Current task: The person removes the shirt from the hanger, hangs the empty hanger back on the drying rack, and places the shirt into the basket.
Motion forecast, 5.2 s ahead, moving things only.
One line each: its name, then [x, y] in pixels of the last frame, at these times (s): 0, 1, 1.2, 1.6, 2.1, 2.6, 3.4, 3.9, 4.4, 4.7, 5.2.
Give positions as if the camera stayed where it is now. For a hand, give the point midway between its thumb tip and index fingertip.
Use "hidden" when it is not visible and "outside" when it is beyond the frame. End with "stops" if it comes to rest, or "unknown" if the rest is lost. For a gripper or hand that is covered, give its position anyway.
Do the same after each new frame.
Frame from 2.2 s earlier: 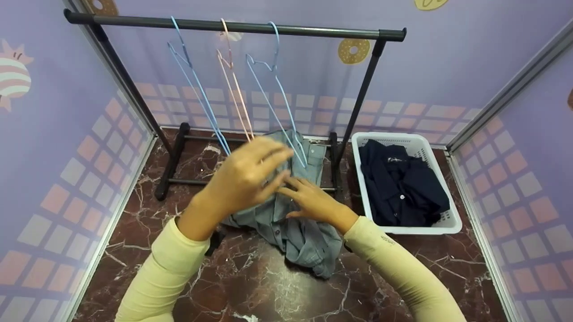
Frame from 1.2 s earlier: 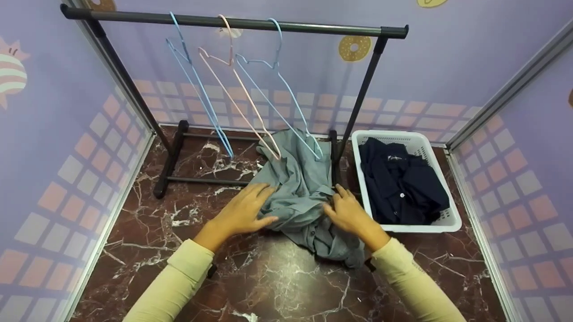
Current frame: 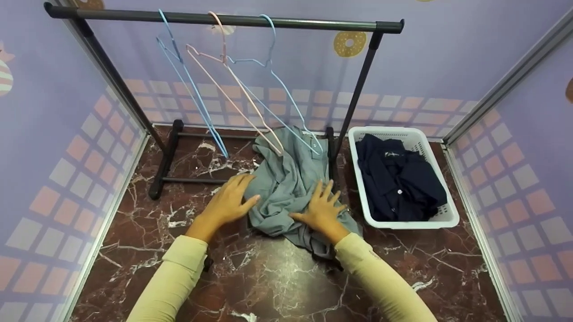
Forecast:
grey button-up shirt: [291, 195] [293, 201] [289, 203] [283, 205] [278, 204] [270, 204] [274, 209] [290, 220] [299, 225] [304, 228] [334, 214]
left hand: [256, 181] [284, 195] [282, 199] [273, 192] [261, 196] [247, 198] [221, 182] [255, 184] [281, 183] [291, 184] [320, 173]
right hand: [302, 193] [300, 207] [301, 210] [307, 204] [308, 198] [295, 180] [314, 179] [315, 184] [307, 185] [311, 184] [341, 170]

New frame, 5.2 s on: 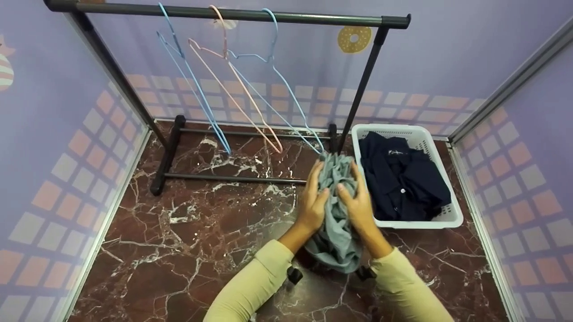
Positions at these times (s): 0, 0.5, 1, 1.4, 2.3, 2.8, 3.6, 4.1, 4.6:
grey button-up shirt: [336, 213] [376, 183] [396, 179] [392, 183] [396, 175] [401, 174] [398, 170] stops
left hand: [322, 171] [358, 147] [370, 133] [366, 143] [299, 154] [274, 158] [266, 160] [265, 162] [265, 165]
right hand: [343, 169] [379, 142] [397, 133] [393, 141] [364, 179] [373, 187] [372, 207] [372, 196] [371, 194]

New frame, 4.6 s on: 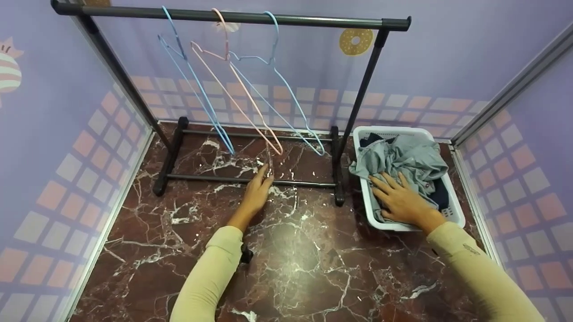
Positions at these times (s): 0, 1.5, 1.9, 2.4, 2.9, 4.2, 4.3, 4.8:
right hand: [372, 196] [359, 162] [365, 160] [360, 162] [363, 157] [389, 137] [372, 143] [355, 163]

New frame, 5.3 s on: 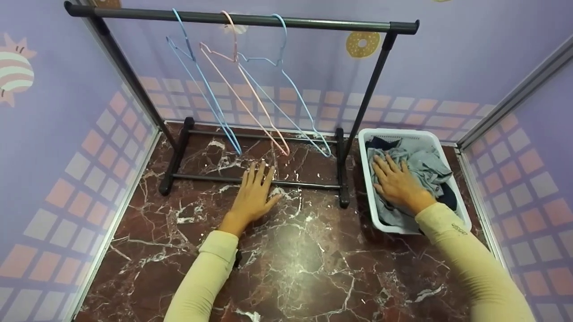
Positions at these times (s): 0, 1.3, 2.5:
right hand: [370, 170] [382, 166] [395, 196]

